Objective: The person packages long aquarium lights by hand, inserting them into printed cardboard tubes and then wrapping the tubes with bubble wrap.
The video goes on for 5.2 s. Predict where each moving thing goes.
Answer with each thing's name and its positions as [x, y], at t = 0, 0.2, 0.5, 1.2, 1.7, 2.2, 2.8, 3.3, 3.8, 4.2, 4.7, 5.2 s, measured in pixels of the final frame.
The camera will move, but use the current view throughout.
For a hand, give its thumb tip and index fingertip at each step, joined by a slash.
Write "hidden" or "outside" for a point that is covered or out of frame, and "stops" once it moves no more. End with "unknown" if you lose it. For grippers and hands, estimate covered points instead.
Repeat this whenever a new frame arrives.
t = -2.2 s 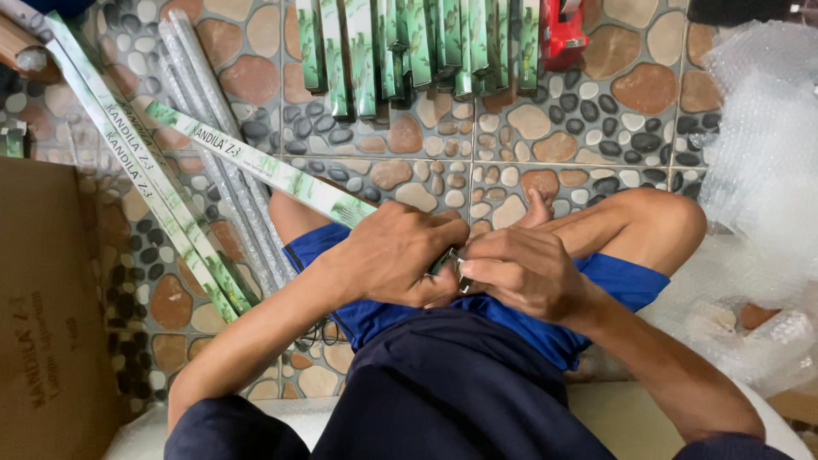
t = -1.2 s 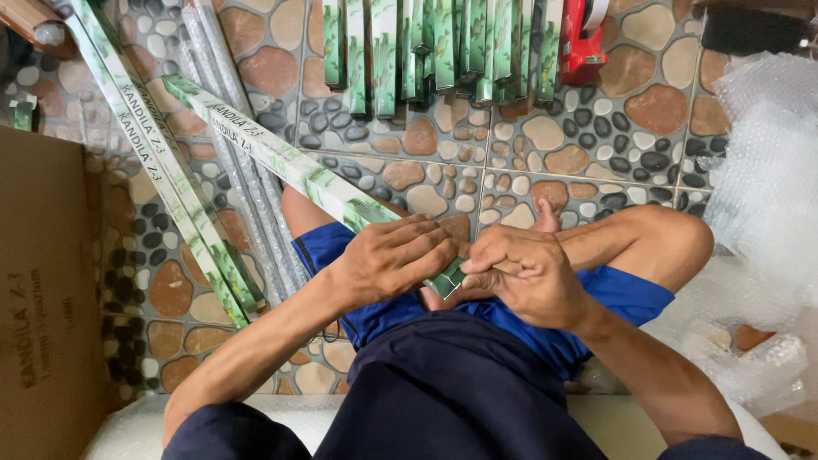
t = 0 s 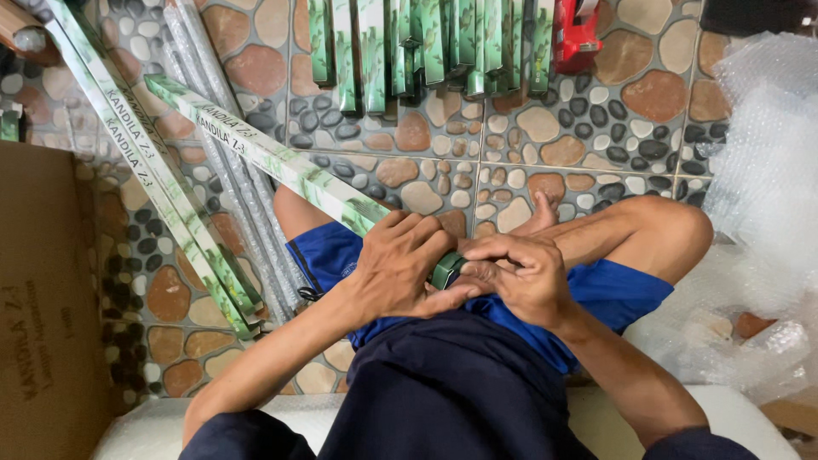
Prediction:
green and white Kandila lamp box: [284, 164] [284, 170] [281, 172] outside outside outside outside stops
green and white Kandila lamp box: [147, 181] [147, 181] [147, 181] [147, 181] [147, 181] [175, 166] [215, 163] [154, 167] [170, 208] [170, 208] [170, 208] [165, 193]
bubble-wrapped aquarium light with cord: [249, 160] [249, 160] [249, 160] [249, 160] [249, 160] [249, 160] [249, 160] [249, 160] [267, 154] [256, 155] [234, 149] [322, 145]
left hand: [475, 292]/[447, 255] [472, 287]/[447, 266] [461, 293]/[443, 283] [487, 261]/[480, 254] [267, 178]/[236, 169] [244, 244]/[211, 238] [276, 249]/[258, 263] [232, 254]/[203, 250] [297, 271]/[293, 261] [292, 269]/[274, 261] [293, 297]/[288, 287] [243, 310]/[212, 289]
right hand: [464, 264]/[467, 253] [456, 266]/[463, 261] [446, 289]/[451, 257] [433, 161]/[426, 148] [457, 13]/outside [456, 81]/[459, 64] [438, 187]/[437, 177] [365, 267]/[359, 258] [438, 239]/[433, 230] [432, 250]/[428, 241] [376, 283]/[370, 258] [436, 275]/[426, 252]

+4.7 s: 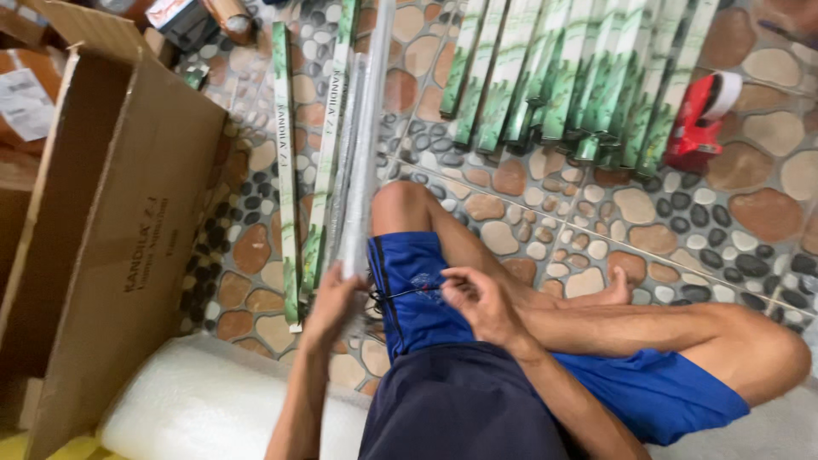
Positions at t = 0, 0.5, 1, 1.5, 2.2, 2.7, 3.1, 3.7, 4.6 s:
green and white Kandila lamp box: [286, 172] [286, 162] [359, 114] [393, 120] [364, 167] [353, 155] [348, 157] [334, 167] [344, 120]
green and white Kandila lamp box: [331, 134] [331, 134] [315, 136] [461, 83] stops
bubble-wrapped aquarium light with cord: [367, 141] [432, 161] [485, 167] [584, 202] [675, 204] [642, 202] [633, 203] [606, 213] hidden
left hand: [362, 282]/[359, 272] [307, 282]/[290, 254] [358, 235]/[354, 218] [418, 292]/[439, 232] [492, 200]/[502, 168] [493, 149]/[504, 117] [482, 145]/[496, 126] [494, 118]/[467, 88] [493, 118]/[498, 81]
right hand: [443, 292]/[443, 269] [496, 307]/[492, 283] [581, 311]/[587, 279] [704, 379]/[720, 348] [804, 418]/[792, 399] outside outside/[806, 442] outside/[800, 459] unknown

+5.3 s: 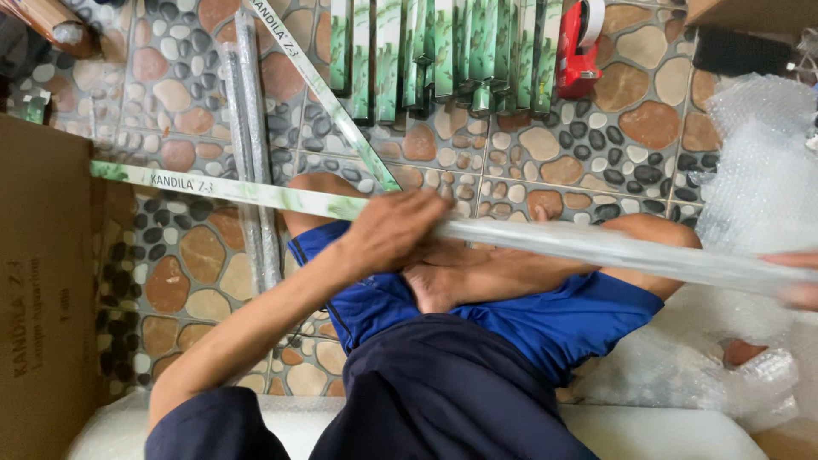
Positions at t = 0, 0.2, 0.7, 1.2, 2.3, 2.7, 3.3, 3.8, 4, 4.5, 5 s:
green and white Kandila lamp box: [256, 194] [276, 193] [295, 183] [235, 135] [223, 204] [224, 192] [208, 159] [210, 133] [210, 157] [196, 157] [230, 138]
bubble-wrapped aquarium light with cord: [562, 243] [489, 241] [484, 231] [426, 143] [488, 227] [490, 227] [500, 219] [488, 228] [497, 225] [508, 236] [499, 231]
left hand: [420, 217]/[446, 208] [465, 258]/[475, 217] [459, 245]/[457, 209] [393, 163]/[390, 130] [456, 248]/[457, 210] [432, 219]/[439, 206] [462, 206]/[456, 199] [454, 213]/[454, 206] [456, 210]/[454, 205] [458, 221]/[461, 219] [463, 215]/[465, 203]
right hand: [782, 298]/[763, 255] [589, 280]/[566, 236] [614, 302]/[607, 225] [598, 286]/[597, 235] [501, 212]/[502, 198] [514, 216]/[507, 215] [509, 242]/[503, 193] [503, 241]/[503, 232] [519, 228]/[506, 209] [521, 244]/[507, 220] [501, 246]/[490, 194]

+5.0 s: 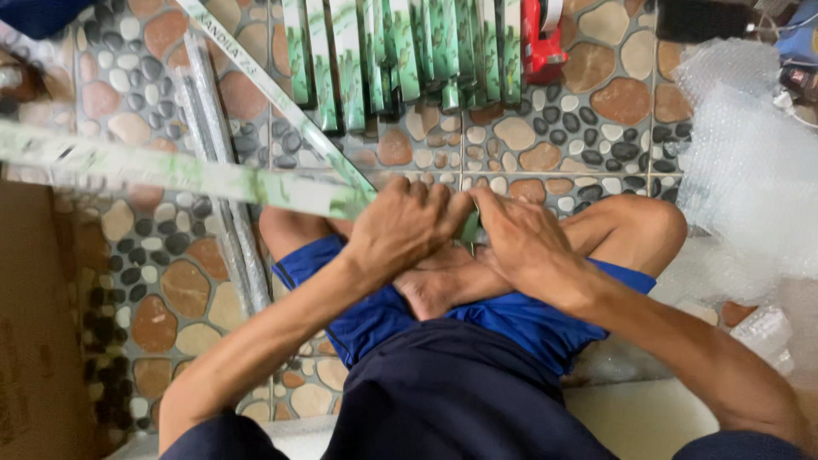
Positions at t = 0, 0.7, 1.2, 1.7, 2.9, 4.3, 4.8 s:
green and white Kandila lamp box: [192, 172] [263, 194] [280, 205] [277, 225] [270, 215] [282, 215] [263, 219]
bubble-wrapped aquarium light with cord: [483, 233] [482, 257] [466, 294] hidden hidden hidden hidden
left hand: [444, 220]/[446, 209] [428, 241]/[429, 232] [433, 289]/[443, 264] [441, 302]/[432, 280] [436, 274]/[438, 251] [453, 291]/[435, 251] [444, 304]/[420, 267]
right hand: [487, 247]/[470, 196] [476, 281]/[471, 238] [472, 290]/[456, 279] [435, 256]/[426, 257] [450, 287]/[449, 269] [461, 274]/[458, 259] [452, 280]/[443, 271]

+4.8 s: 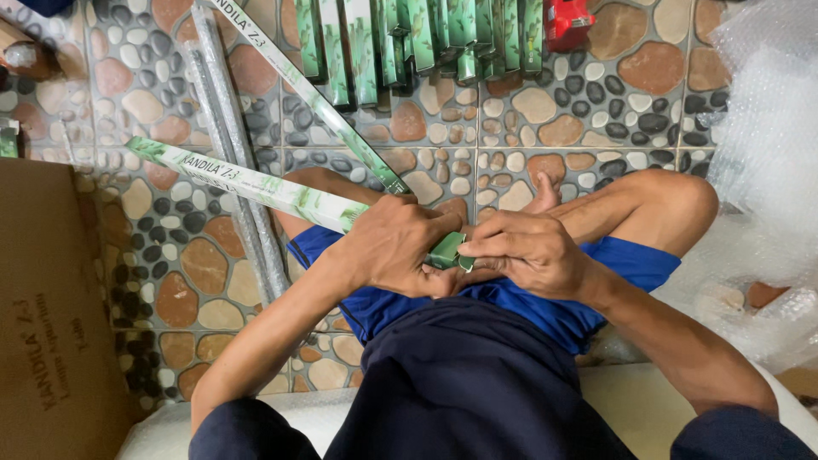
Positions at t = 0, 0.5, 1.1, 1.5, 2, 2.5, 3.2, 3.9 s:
green and white Kandila lamp box: [275, 192] [271, 193] [339, 48] outside outside stops
green and white Kandila lamp box: [288, 72] [288, 72] [288, 72] [288, 72] [207, 32] [206, 79] [183, 164] [210, 165]
bubble-wrapped aquarium light with cord: [243, 153] [243, 153] [243, 153] [228, 152] [239, 182] [207, 221] [160, 164] [389, 152]
left hand: [461, 282]/[437, 244] [470, 269]/[443, 245] [488, 277]/[499, 267] [259, 211]/[230, 211] [288, 238]/[266, 243] [292, 260]/[284, 256] [348, 268]/[347, 268] [341, 247]/[342, 231]
right hand: [470, 258]/[460, 248] [463, 260]/[469, 246] [423, 211]/[414, 176] outside [380, 169]/[391, 147] [342, 191]/[356, 156] [371, 297]/[371, 297] [601, 260]/[601, 238]

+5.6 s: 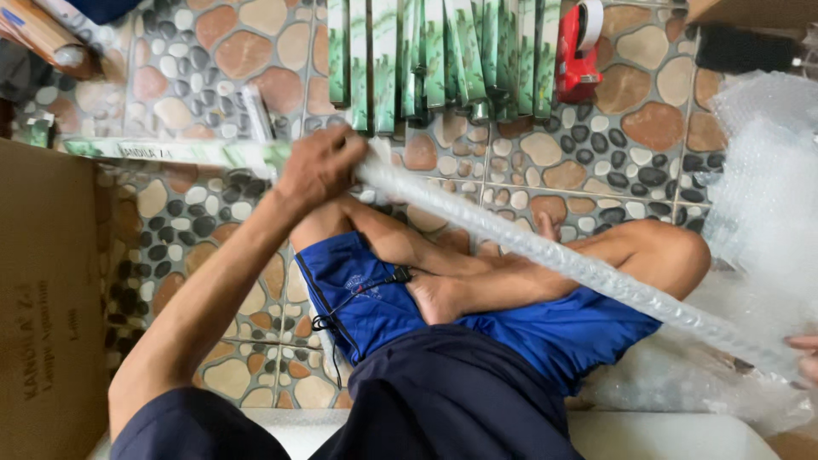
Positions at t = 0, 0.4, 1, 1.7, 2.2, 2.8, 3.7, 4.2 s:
green and white Kandila lamp box: [204, 153] [253, 201] [263, 165] [199, 158] [246, 186] [241, 221] [242, 192] [245, 184]
bubble-wrapped aquarium light with cord: [562, 262] [538, 248] [463, 206] [389, 123] [458, 202] [478, 225] [593, 283] [510, 264]
left hand: [364, 164]/[356, 154] [420, 236]/[423, 233] [412, 214]/[420, 183] [352, 149]/[345, 115] [400, 202]/[405, 188] [437, 245]/[452, 213] [453, 250]/[452, 235] [459, 240]/[460, 236]

